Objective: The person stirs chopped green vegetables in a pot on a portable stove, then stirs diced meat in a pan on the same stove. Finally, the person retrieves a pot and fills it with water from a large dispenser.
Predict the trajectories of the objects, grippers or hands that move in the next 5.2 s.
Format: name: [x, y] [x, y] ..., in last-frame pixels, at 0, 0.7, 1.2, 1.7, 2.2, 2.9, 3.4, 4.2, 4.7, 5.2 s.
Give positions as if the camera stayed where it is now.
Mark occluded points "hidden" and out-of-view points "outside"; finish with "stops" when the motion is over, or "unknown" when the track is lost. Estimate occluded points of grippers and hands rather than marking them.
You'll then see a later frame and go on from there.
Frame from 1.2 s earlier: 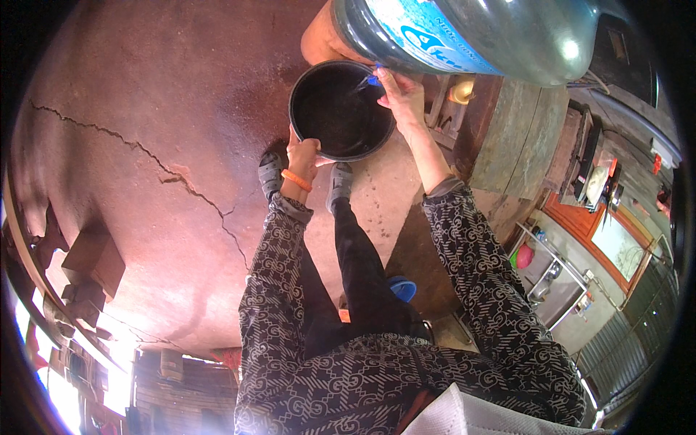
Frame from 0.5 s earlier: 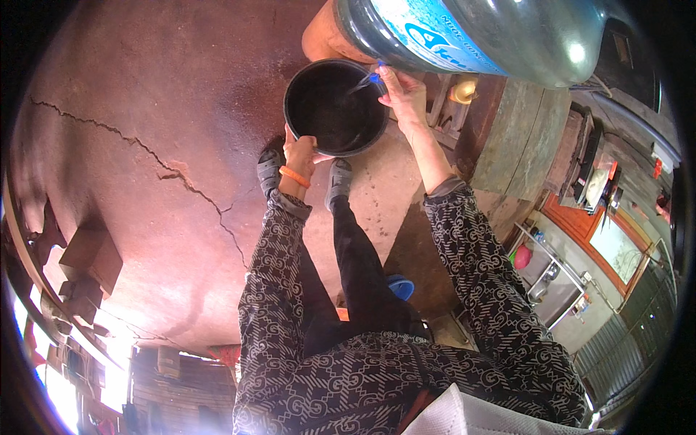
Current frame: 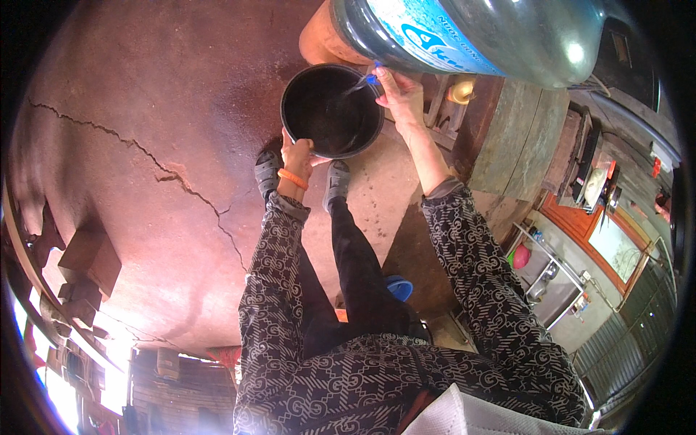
round black pot: [332, 112] [336, 111] [340, 112] [337, 110] [334, 112] [343, 110] [348, 114] [338, 112] stops

